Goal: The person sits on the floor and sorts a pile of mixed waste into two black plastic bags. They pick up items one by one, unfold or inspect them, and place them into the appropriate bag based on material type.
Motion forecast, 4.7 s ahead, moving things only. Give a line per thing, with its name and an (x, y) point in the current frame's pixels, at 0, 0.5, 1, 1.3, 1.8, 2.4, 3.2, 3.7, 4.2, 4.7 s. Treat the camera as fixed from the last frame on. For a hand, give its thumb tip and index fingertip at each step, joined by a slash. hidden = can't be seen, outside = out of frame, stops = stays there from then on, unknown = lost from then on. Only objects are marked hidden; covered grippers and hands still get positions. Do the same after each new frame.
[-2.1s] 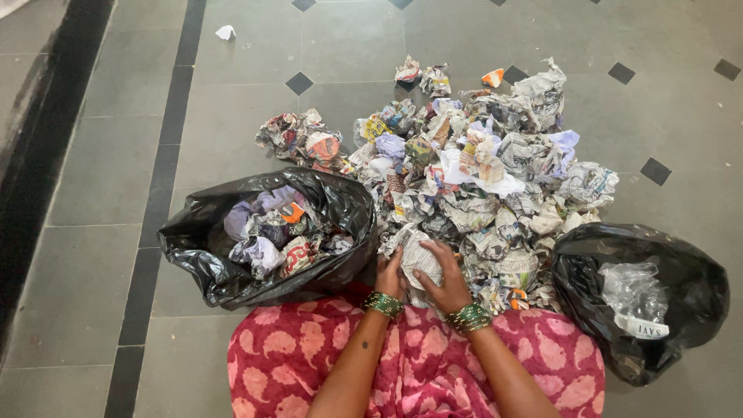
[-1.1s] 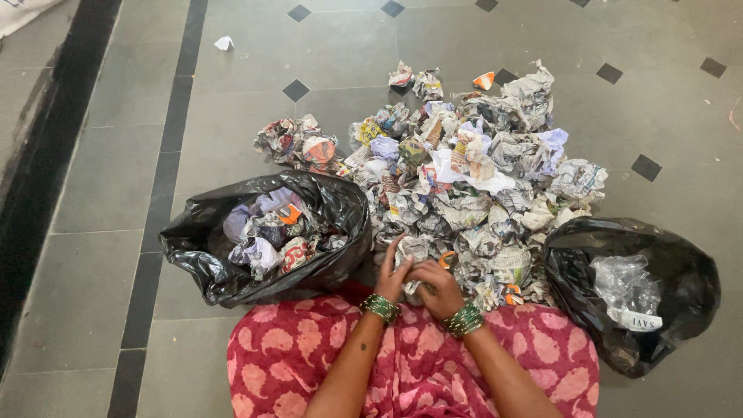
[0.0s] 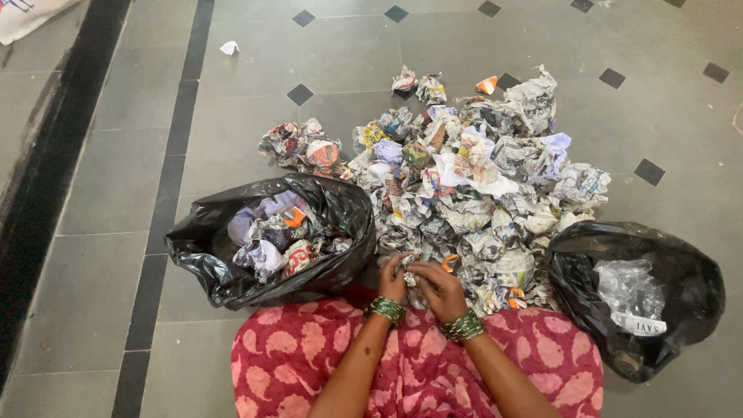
small black-and-white newspaper piece: (411, 274) (419, 273) (381, 259) (355, 247) (307, 239) (290, 255) (306, 244) stops
newspaper sheet with red photo and yellow patch: hidden hidden hidden hidden hidden hidden hidden (460, 254) (450, 264) (438, 275)
left hand: (403, 270)/(411, 255) (418, 271)/(419, 253) (389, 266)/(389, 245) (358, 259)/(357, 234) (301, 250)/(298, 231) (292, 261)/(271, 238) (400, 264)/(396, 229) (413, 275)/(412, 259) (413, 266)/(415, 253) (422, 278)/(409, 265)
right hand: (418, 279)/(410, 264) (426, 280)/(421, 252) (401, 275)/(380, 253) (363, 267)/(341, 246) (311, 244)/(309, 233) (305, 259)/(287, 243) (417, 242)/(406, 225) (455, 256)/(452, 234) (472, 277)/(478, 263) (462, 280)/(471, 260)

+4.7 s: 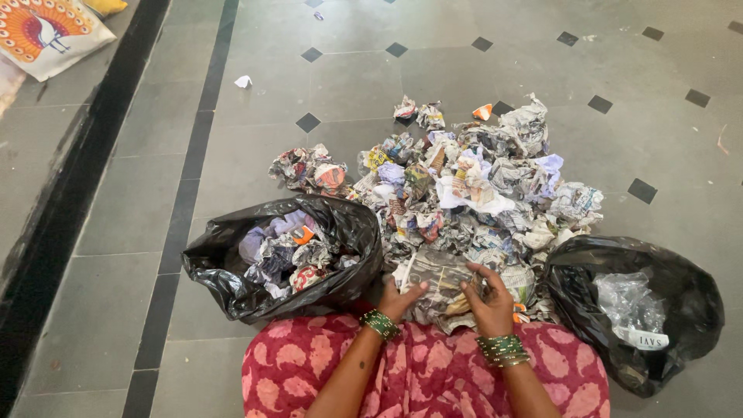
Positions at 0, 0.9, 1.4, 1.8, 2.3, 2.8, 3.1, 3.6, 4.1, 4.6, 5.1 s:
newspaper sheet with red photo and yellow patch: (439, 282) (468, 259) (446, 268) (442, 277) (442, 277) (450, 273) (456, 272) (455, 267) (453, 263) (438, 267) (425, 270)
left hand: (423, 286)/(411, 274) (397, 268)/(388, 261) (384, 264)/(376, 263) (376, 259)/(375, 264) (364, 261)/(364, 264) (373, 264)/(368, 252) (386, 260)/(382, 259) (395, 263)/(376, 238) (409, 272)/(374, 238) (434, 294)/(411, 251) (400, 267)/(384, 243)
right hand: (463, 285)/(470, 266) (506, 270)/(519, 249) (516, 264)/(505, 262) (490, 284)/(491, 269) (505, 273)/(502, 261) (515, 261)/(525, 242) (507, 272)/(527, 239) (516, 273)/(532, 238) (507, 270)/(531, 239) (433, 305)/(438, 270) (435, 290)/(463, 258)

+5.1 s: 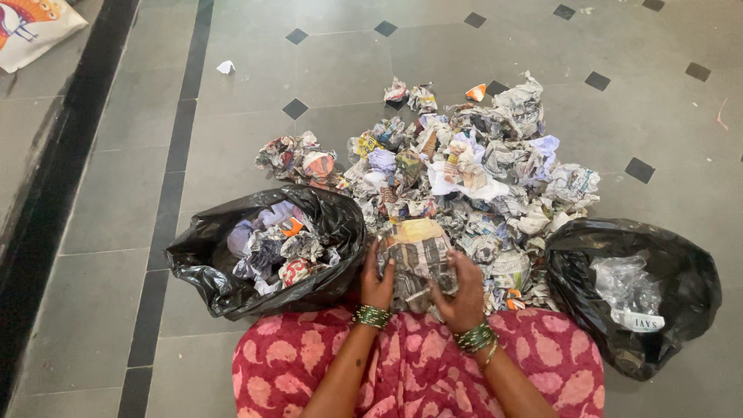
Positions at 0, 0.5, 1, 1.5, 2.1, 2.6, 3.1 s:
newspaper sheet with red photo and yellow patch: (418, 262) (426, 268) (411, 272) (413, 278) (418, 290) (420, 288) (431, 292)
left hand: (394, 259)/(376, 236) (400, 272)/(386, 231) (408, 269)/(393, 244) (403, 275)/(409, 251) (414, 280)/(420, 273) (395, 275)/(413, 277) (420, 279)/(453, 271)
right hand: (429, 282)/(455, 249) (443, 274)/(455, 243) (427, 286)/(412, 270) (419, 291)/(409, 279) (423, 297)/(411, 273) (413, 296)/(412, 280) (430, 274)/(427, 288)

